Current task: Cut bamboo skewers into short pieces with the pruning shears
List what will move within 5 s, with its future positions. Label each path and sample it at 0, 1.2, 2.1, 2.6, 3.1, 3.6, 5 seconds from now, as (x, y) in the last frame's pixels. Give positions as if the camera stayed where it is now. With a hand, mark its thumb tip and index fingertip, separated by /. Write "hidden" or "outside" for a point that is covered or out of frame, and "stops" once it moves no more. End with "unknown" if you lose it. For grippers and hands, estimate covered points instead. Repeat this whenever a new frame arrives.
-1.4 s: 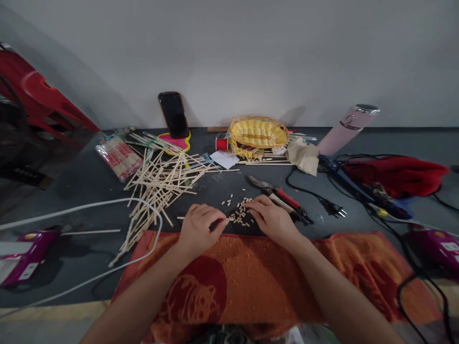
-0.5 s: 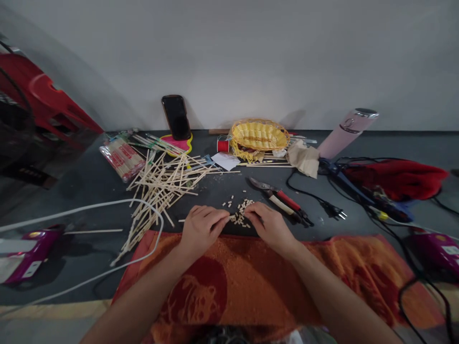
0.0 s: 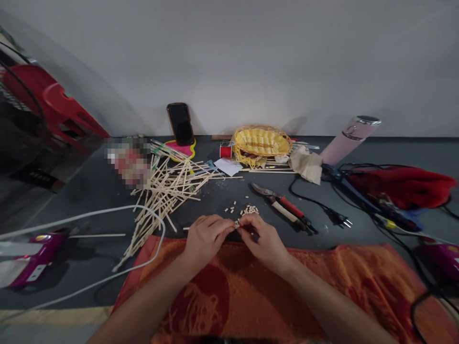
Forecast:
left hand: (230, 227)/(234, 225) (230, 228)/(233, 227) (230, 229)/(233, 228) (230, 229)/(232, 228) (229, 229)/(232, 228) (229, 228)/(231, 228) (230, 233)/(235, 239)
right hand: (243, 229)/(240, 226) (238, 232)/(235, 234) (239, 231)/(235, 234) (238, 232)/(235, 235) (238, 232)/(235, 236) (239, 230)/(236, 233) (242, 234)/(242, 251)

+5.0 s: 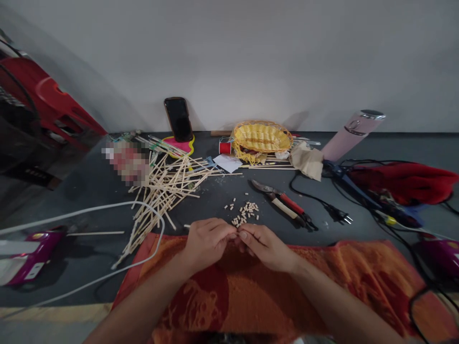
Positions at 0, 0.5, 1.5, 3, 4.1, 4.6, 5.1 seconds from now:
left hand: (230, 231)/(234, 236) (227, 227)/(232, 230) (231, 228)/(233, 229) (230, 226)/(234, 227) (221, 221)/(234, 214) (226, 223)/(232, 220) (229, 227)/(234, 224)
right hand: (241, 232)/(242, 248) (247, 231)/(244, 248) (245, 229)/(238, 225) (243, 228)/(239, 231) (256, 217)/(243, 214) (249, 221)/(244, 221) (241, 227)/(240, 226)

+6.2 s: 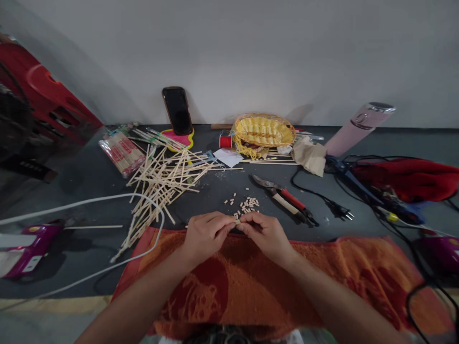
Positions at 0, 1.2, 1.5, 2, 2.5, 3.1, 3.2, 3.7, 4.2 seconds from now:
left hand: (231, 225)/(235, 222) (232, 224)/(235, 223) (232, 224)/(236, 223) (231, 225)/(235, 223) (231, 225)/(235, 223) (230, 224)/(232, 224) (231, 225)/(232, 227) (231, 227)/(232, 232) (227, 231)/(231, 236)
right hand: (239, 224)/(237, 226) (239, 225)/(237, 228) (239, 225)/(237, 228) (239, 225)/(237, 227) (239, 225)/(238, 228) (239, 226)/(237, 227) (240, 226)/(237, 227) (240, 229)/(234, 230) (239, 231)/(236, 236)

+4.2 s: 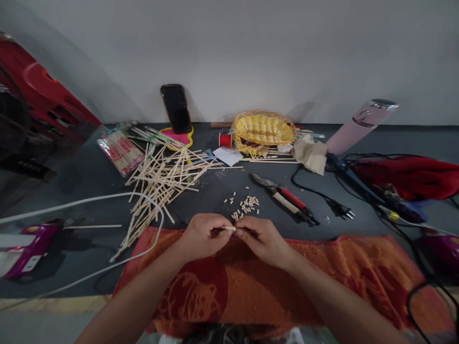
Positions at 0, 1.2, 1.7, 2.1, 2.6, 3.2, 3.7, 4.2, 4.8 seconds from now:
long bamboo skewer: (212, 226) (205, 217) (206, 217) (211, 221) (215, 223) (211, 219) (213, 220) (207, 214) (202, 210)
left hand: (227, 230)/(231, 236) (223, 216)/(228, 211) (219, 216)/(227, 213) (224, 225)/(236, 223) (224, 229)/(239, 226) (224, 223)/(235, 221) (226, 225)/(236, 224) (220, 215)/(230, 213) (215, 209)/(224, 204)
right hand: (239, 230)/(236, 236) (266, 209)/(252, 205) (262, 209)/(257, 209) (255, 215)/(253, 214) (248, 215)/(251, 216) (254, 211)/(257, 208) (260, 199)/(253, 194) (259, 200)/(246, 188) (251, 199)/(244, 198)

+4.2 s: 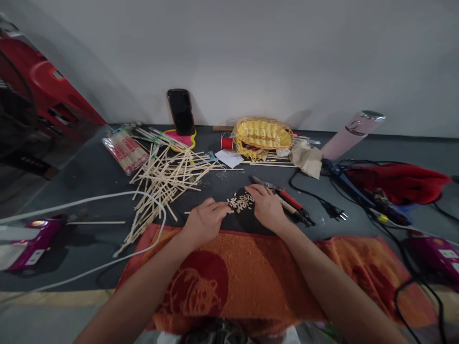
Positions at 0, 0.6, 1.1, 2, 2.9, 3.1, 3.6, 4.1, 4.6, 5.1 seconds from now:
long bamboo skewer: (209, 212) (205, 208) (206, 210) (207, 211) (208, 210) (207, 211) (206, 208) (208, 214) (212, 219) (213, 221)
short bamboo piece: hidden hidden hidden hidden hidden hidden hidden (234, 210) (236, 221) (237, 221)
left hand: (221, 214)/(231, 212) (217, 208)/(225, 203) (218, 211)/(227, 206) (220, 212)/(228, 207) (220, 212)/(229, 207) (220, 211)/(229, 207) (218, 208)/(226, 202) (225, 214)/(228, 209) (225, 220)/(233, 220) (225, 222)/(234, 221)
right hand: (259, 201)/(246, 188) (251, 199)/(244, 198) (250, 203)/(243, 203) (252, 197)/(246, 197) (244, 199)/(238, 194) (241, 201)/(234, 197) (239, 202)/(235, 201) (241, 210)/(237, 210) (240, 223)/(237, 217) (241, 223)/(238, 224)

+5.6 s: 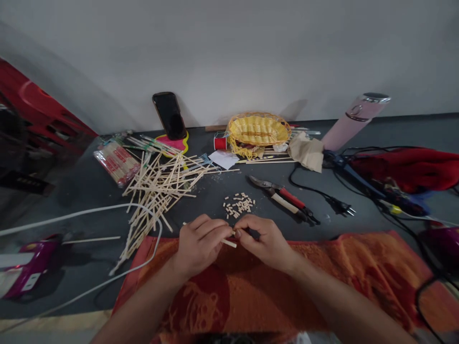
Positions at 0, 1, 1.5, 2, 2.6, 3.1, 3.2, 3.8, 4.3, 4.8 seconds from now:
long bamboo skewer: (209, 235) (211, 233) (209, 224) (206, 226) stops
left hand: (222, 232)/(232, 231) (222, 229)/(231, 230) (230, 230)/(228, 219) (227, 225)/(228, 222) stops
right hand: (241, 230)/(237, 236) (242, 230)/(241, 237) (241, 225)/(236, 224) (236, 226)/(234, 226) (235, 225)/(234, 228) stops

